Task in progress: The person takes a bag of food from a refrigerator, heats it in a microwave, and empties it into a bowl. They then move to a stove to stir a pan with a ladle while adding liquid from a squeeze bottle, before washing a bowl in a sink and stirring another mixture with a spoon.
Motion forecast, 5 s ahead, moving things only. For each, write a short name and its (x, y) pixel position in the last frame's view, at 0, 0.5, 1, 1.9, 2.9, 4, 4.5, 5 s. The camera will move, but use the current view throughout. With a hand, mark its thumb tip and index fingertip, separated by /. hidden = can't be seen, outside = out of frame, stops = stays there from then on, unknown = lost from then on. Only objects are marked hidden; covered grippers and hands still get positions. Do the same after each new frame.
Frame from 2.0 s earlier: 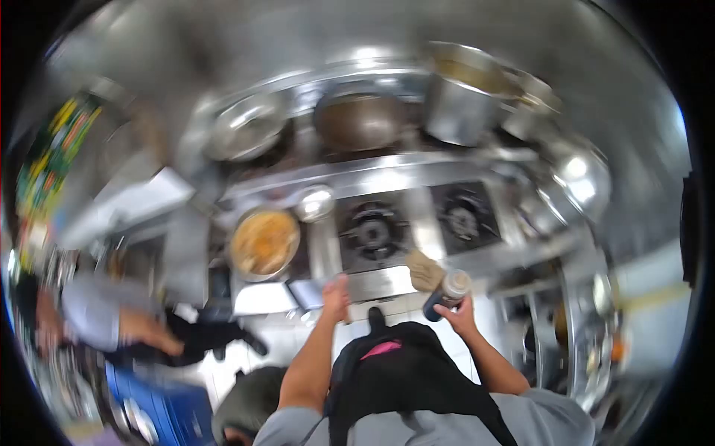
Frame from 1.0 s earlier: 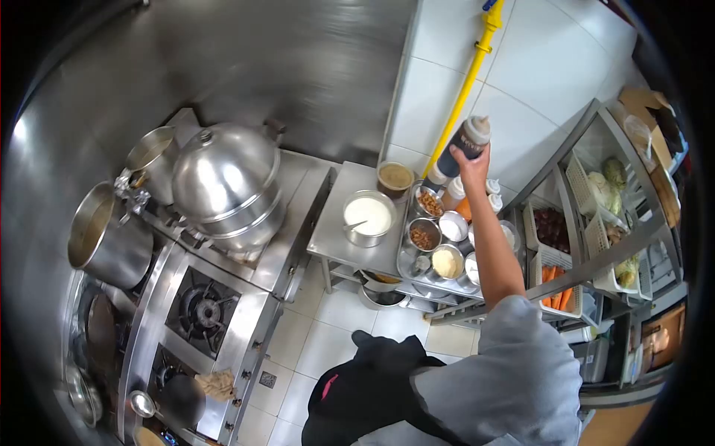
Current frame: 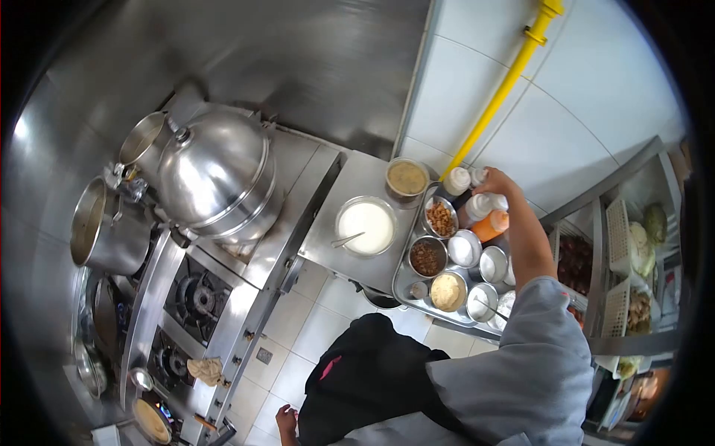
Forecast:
steel pot of white slurry: (365, 226) (365, 226) (367, 226) (209, 382) outside outside outside outside
metal spoon: (347, 240) (347, 240) (286, 298) (197, 381) outside outside outside outside
left hand: (291, 406)/(288, 398) (299, 407)/(295, 401) (316, 429)/(316, 427) outside outside outside outside outside
right hand: (476, 190)/(481, 168) (400, 219)/(401, 215) (385, 215)/(383, 213) (227, 379)/(217, 365) outside outside outside outside

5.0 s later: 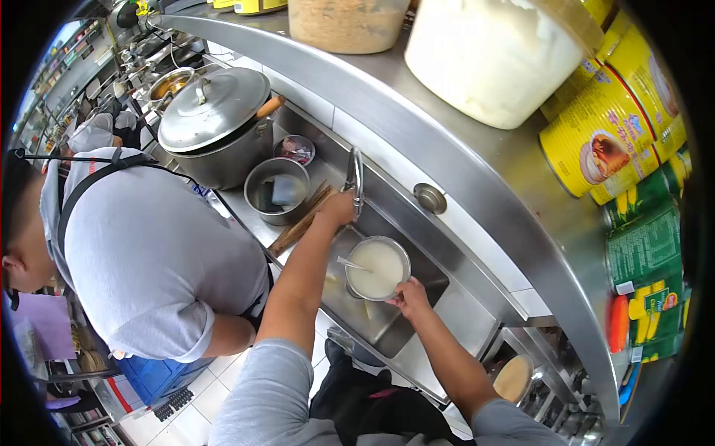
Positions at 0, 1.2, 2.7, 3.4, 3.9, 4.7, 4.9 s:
steel pot of white slurry: (377, 268) (365, 255) (488, 405) outside outside outside outside
metal spoon: (354, 265) (345, 252) (482, 408) outside outside outside outside
left hand: (353, 202)/(356, 193) (358, 183)/(358, 184) outside/(381, 442) outside outside outside outside
right hand: (396, 285)/(396, 275) (381, 272)/(380, 263) (506, 413)/(500, 399) outside outside outside outside

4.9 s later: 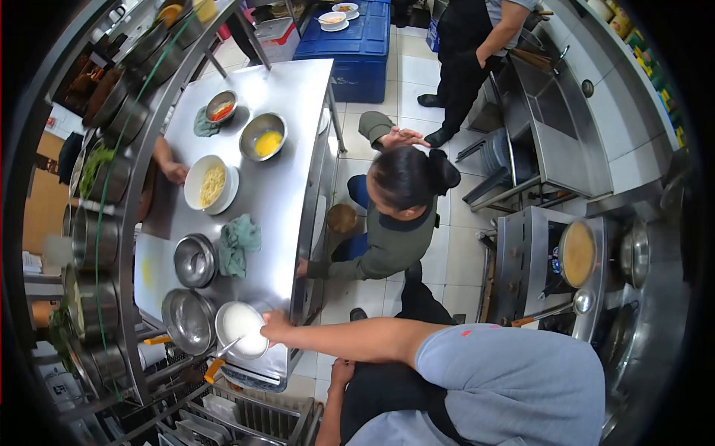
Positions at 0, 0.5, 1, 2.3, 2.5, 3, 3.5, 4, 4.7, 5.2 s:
metal spoon: (228, 347) (230, 349) (230, 349) (230, 349) (230, 349) (232, 347) (237, 343) (238, 345) (244, 347) (246, 347)
left hand: (352, 355)/(349, 349) (389, 239)/(384, 232) (407, 218)/(410, 202) (266, 388)/(264, 382) (238, 385)/(232, 379) (228, 355)/(219, 351) (230, 349)/(229, 345) (230, 350)/(232, 348) (237, 352)/(238, 352) (247, 354)/(242, 354)
right hand: (263, 325)/(266, 325) (437, 259)/(435, 263) (492, 297)/(489, 298) (438, 246)/(436, 245) (428, 312)/(427, 312) (393, 304)/(391, 301) (256, 297)/(263, 294) (236, 298)/(255, 302) stops

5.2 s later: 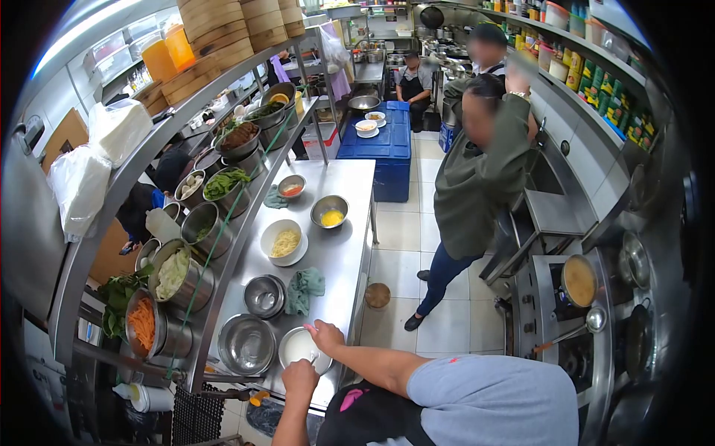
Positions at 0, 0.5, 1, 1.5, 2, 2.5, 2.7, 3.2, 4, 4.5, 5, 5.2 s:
metal spoon: (312, 360) (313, 359) (313, 358) (308, 355) (301, 351) (296, 352) (294, 352) (290, 357) (284, 365) (301, 366) (290, 356) (285, 350)
left hand: (312, 366)/(306, 367) (313, 361)/(309, 361) (313, 365)/(311, 362) (306, 362)/(304, 361) (292, 358)/(291, 359) (303, 356)/(301, 359) (296, 361)/(294, 361) (294, 371)/(291, 367) (281, 371)/(280, 366) (300, 375)/(299, 371) (287, 356)/(286, 357) (283, 353)/(283, 351)

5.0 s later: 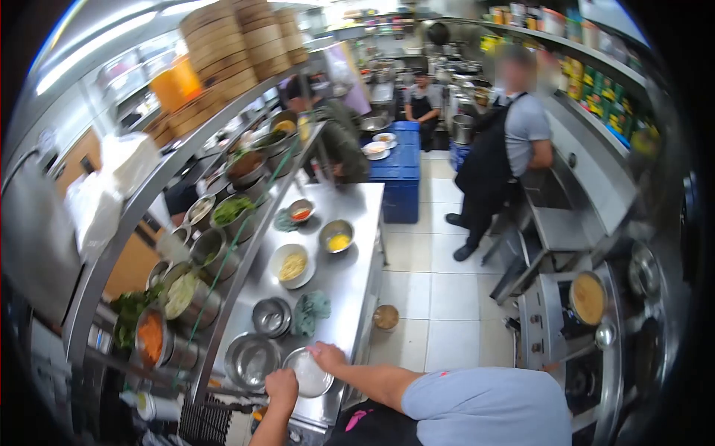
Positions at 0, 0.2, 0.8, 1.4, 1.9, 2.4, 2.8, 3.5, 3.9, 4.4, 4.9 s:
left hand: (289, 374)/(288, 375) (285, 371)/(286, 369) (300, 380)/(301, 376) (287, 373)/(286, 372) (286, 372)/(286, 366) (286, 373)/(289, 366) (294, 370)/(296, 366) (299, 380)/(300, 376) (293, 365)/(292, 362) (295, 373)/(296, 369) (303, 384)/(302, 379)

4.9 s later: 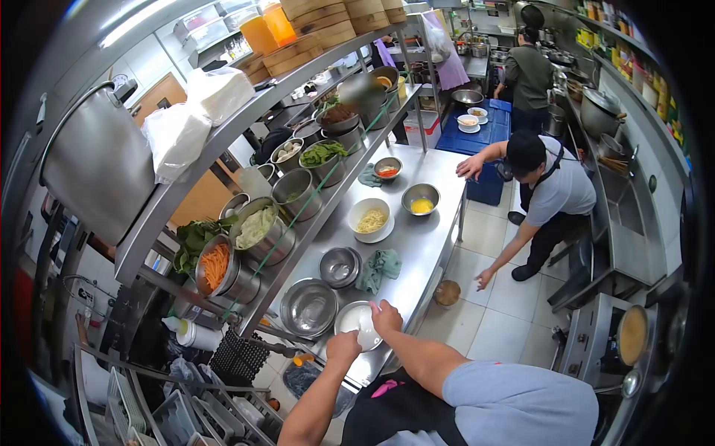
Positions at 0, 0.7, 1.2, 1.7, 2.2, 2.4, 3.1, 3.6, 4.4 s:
left hand: (354, 340)/(355, 334) (356, 325)/(355, 324) (352, 335)/(351, 335) (349, 342)/(351, 338) (342, 336)/(343, 333) (341, 330)/(340, 331) (347, 319)/(349, 318) (355, 331)/(357, 330) (356, 339)/(356, 338)

